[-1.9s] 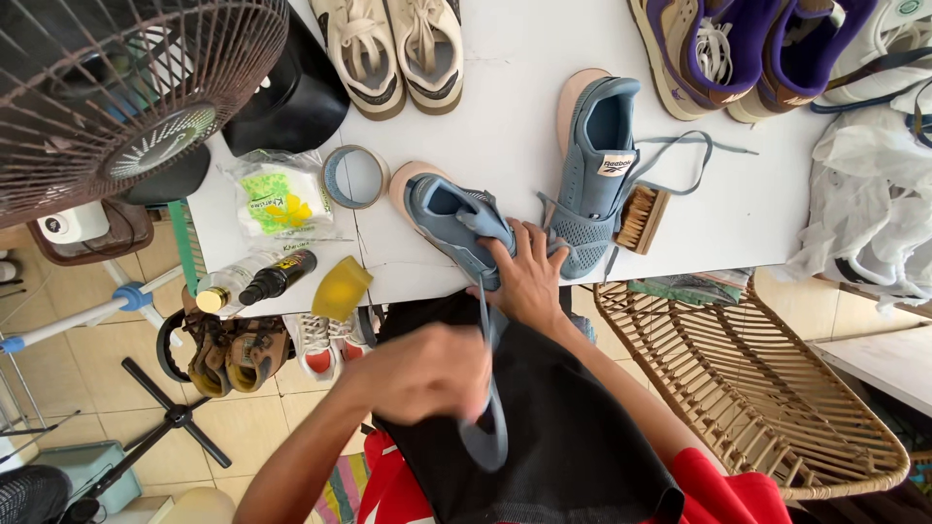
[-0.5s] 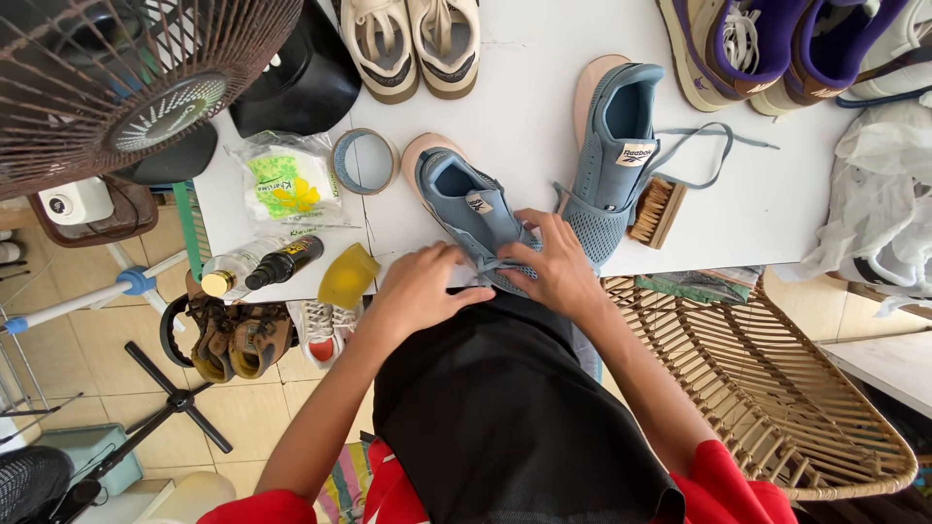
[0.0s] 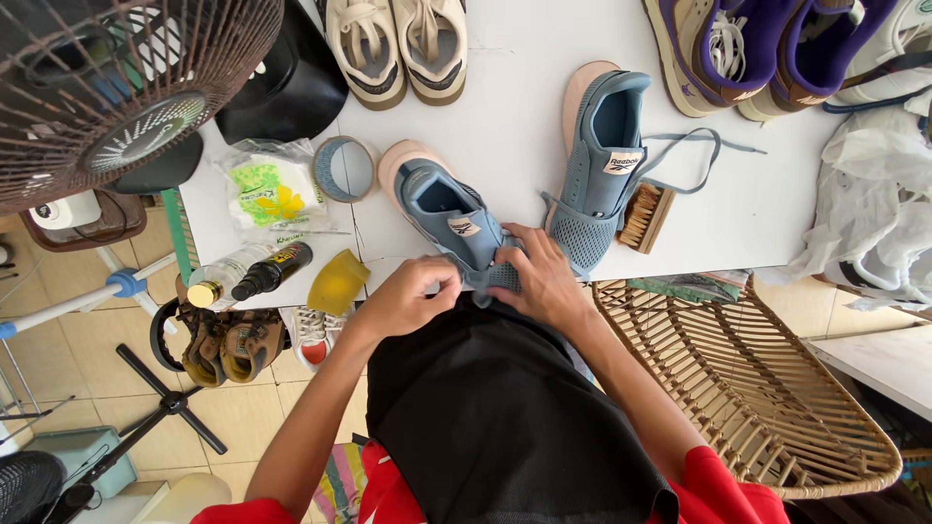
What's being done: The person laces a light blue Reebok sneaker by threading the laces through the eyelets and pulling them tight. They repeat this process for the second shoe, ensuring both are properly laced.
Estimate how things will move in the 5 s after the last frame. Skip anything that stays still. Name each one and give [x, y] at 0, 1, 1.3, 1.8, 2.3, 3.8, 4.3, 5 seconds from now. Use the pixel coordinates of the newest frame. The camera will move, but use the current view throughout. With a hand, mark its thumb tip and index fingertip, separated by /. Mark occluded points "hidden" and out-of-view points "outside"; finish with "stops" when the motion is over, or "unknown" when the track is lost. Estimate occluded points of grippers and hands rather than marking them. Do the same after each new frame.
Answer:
light blue Reebok sneaker: [454, 221] [457, 197] [457, 196] [469, 214] [469, 214] [466, 221] [464, 221] [458, 224]
light blue shoelace: [478, 288] [458, 268] [482, 251] [436, 252] [497, 294] [519, 197] [510, 200] [501, 202]
left hand: [463, 288]/[441, 303] [460, 243]/[451, 249] [457, 240]/[454, 247] [434, 212]/[433, 227] [463, 334]/[469, 344] [508, 209]/[478, 203] [500, 204]/[471, 211] [491, 208]/[461, 212]
right hand: [488, 288]/[501, 258] [472, 265]/[492, 262] [470, 274]/[495, 209] [480, 261]/[501, 227] [515, 310]/[518, 324] [480, 252]/[487, 249] [480, 295]/[503, 287] [484, 284]/[477, 263]

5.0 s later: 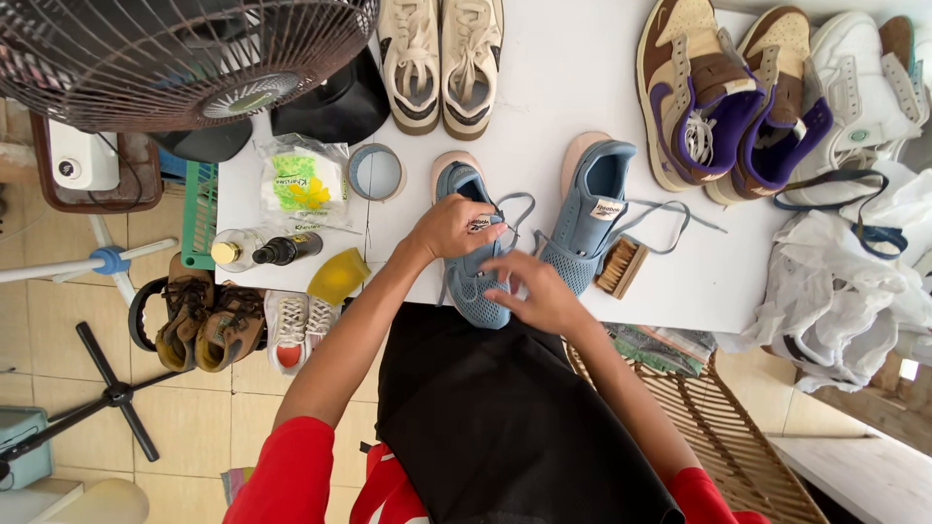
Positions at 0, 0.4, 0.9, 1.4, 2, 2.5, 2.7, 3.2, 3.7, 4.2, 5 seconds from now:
light blue shoelace: [513, 226] [508, 231] [502, 245] [503, 241] [503, 251] [500, 250] [499, 250] [501, 252] [515, 249] [488, 271] [515, 273]
left hand: [502, 232]/[474, 232] [500, 246]/[470, 235] [492, 244]/[460, 234] [490, 241]/[457, 233] [491, 242]/[458, 233] [490, 243]/[464, 234] [490, 241]/[465, 234] [483, 252]/[476, 240] [485, 245]/[462, 234] [466, 267]/[436, 262] [448, 263]/[443, 292]
right hand: [485, 294]/[483, 274] [483, 276]/[486, 271] [480, 289]/[486, 281] [484, 289]/[484, 281] [506, 257]/[503, 258] [485, 272]/[489, 268] [486, 271]/[487, 266] [489, 251]/[496, 259] [534, 227]/[538, 240] [495, 280]/[502, 281] [599, 272]/[631, 240]

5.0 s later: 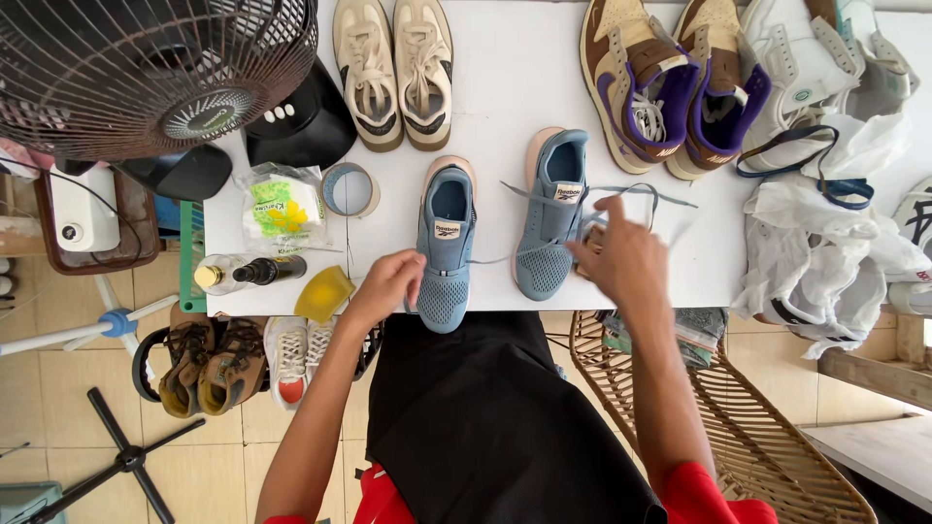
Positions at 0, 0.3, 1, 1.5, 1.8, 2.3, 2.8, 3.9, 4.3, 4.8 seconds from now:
light blue Reebok sneaker: [446, 243] [446, 243] [446, 243] [438, 238] [441, 234] [445, 228] [443, 218] [442, 208] stops
light blue shoelace: [488, 262] [481, 274] [458, 255] [476, 229] [483, 227] [433, 273] [430, 259] [438, 269] [467, 257] [469, 251]
left hand: [422, 260]/[420, 288] [410, 312]/[429, 322] [333, 278]/[331, 280] [456, 239]/[446, 222] [469, 234]/[447, 224] [471, 234]/[443, 225] [469, 227]/[444, 220] [475, 224]/[454, 219] [476, 221]/[454, 218] [474, 230]/[467, 211]
right hand: [568, 251]/[594, 217] [506, 285]/[495, 285] [556, 233]/[551, 212] [435, 272]/[446, 272] [434, 268]/[446, 265] [422, 281]/[445, 278] [440, 269]/[432, 261] [461, 273]/[473, 280] [485, 254]/[482, 235] [483, 239]/[488, 240]

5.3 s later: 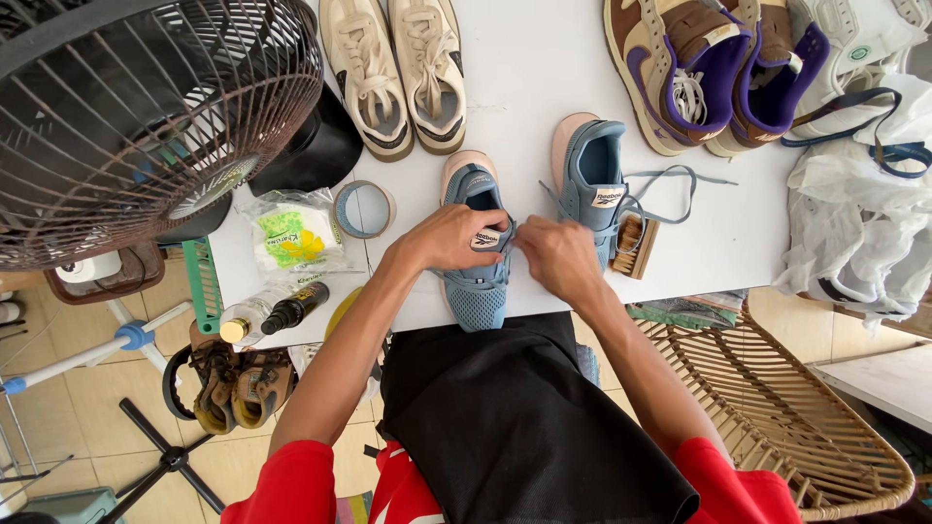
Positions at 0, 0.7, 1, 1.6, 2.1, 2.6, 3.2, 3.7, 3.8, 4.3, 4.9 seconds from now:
light blue shoelace: [504, 259] [482, 279] [479, 285] [539, 272] [559, 325] [500, 294] [467, 267] [456, 267] [454, 269] [442, 271] [470, 277]
left hand: [500, 259]/[496, 238] [451, 236]/[439, 248] [457, 296]/[456, 307] [481, 348]/[500, 350] [602, 514]/[581, 482] [451, 307]/[438, 314] [479, 257]/[483, 220] [488, 244]/[481, 235] stops
right hand: [520, 240]/[523, 248] [505, 276]/[509, 261] [509, 281]/[525, 293] [590, 262]/[579, 276] [603, 304]/[585, 299] [553, 243]/[542, 249] [461, 290]/[474, 268] [461, 284]/[466, 281] [467, 293]/[470, 291] [450, 281]/[448, 279] [487, 284]/[483, 271]

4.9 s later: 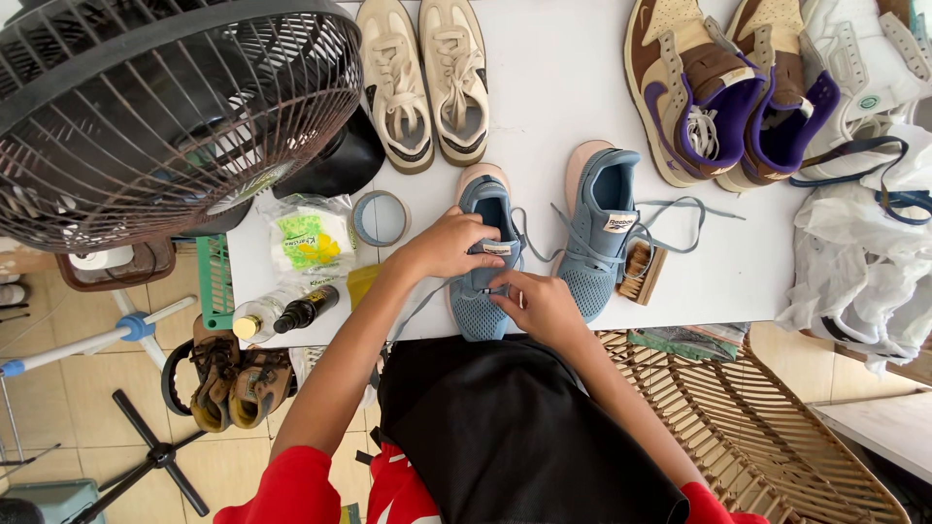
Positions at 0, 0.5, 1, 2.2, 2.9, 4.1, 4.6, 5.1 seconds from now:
light blue shoelace: [481, 291] [483, 292] [486, 292] [503, 274] [494, 286] [517, 302] [473, 289] [459, 280]
left hand: [503, 265]/[496, 249] [503, 268]/[500, 247] [503, 269]/[500, 247] [507, 272]/[510, 247] [484, 275]/[455, 259] [477, 352]/[480, 361] [472, 271]/[493, 228] [471, 273]/[480, 259]
right hand: [497, 299]/[494, 287] [498, 296]/[502, 295] [504, 304]/[508, 303] [522, 269]/[526, 275] [518, 281]/[521, 264] [559, 314]/[544, 314] [475, 301]/[482, 286] [471, 289]/[478, 292]

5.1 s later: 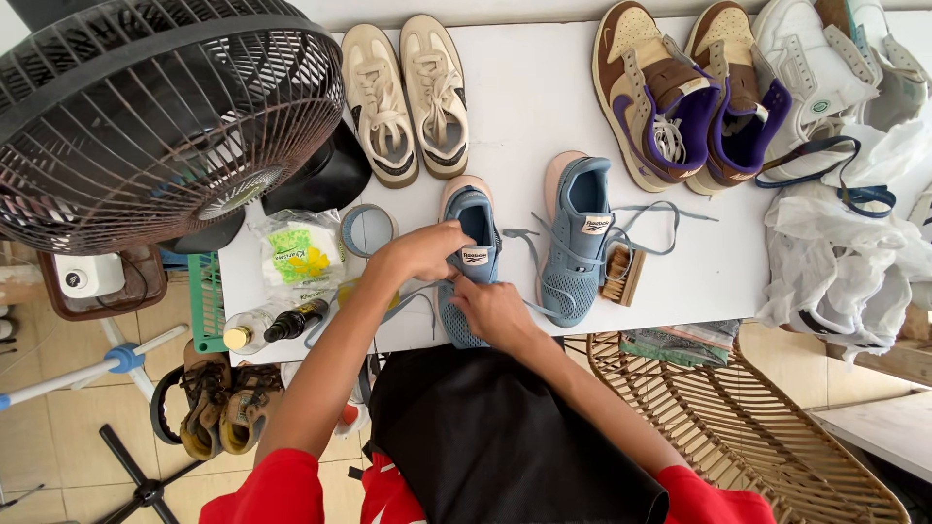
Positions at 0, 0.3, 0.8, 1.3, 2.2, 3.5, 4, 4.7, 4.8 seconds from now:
light blue shoelace: [444, 288] [442, 290] [454, 293] [469, 296] [489, 276] [494, 286] [518, 302] [543, 312] [541, 308]
left hand: [456, 282]/[464, 268] [460, 280]/[470, 268] [463, 282]/[471, 261] [481, 284]/[466, 269] [488, 274]/[479, 261] [437, 302]/[443, 279] [418, 351]/[453, 356] [508, 357]/[515, 375] [504, 353]/[518, 370]
right hand: [456, 296]/[463, 299] [447, 304]/[462, 295] [467, 306]/[467, 295] [491, 304]/[499, 303] [499, 278]/[502, 285] [523, 290]/[522, 299] [547, 288]/[548, 295] [565, 311]/[547, 337] [565, 309]/[548, 332]

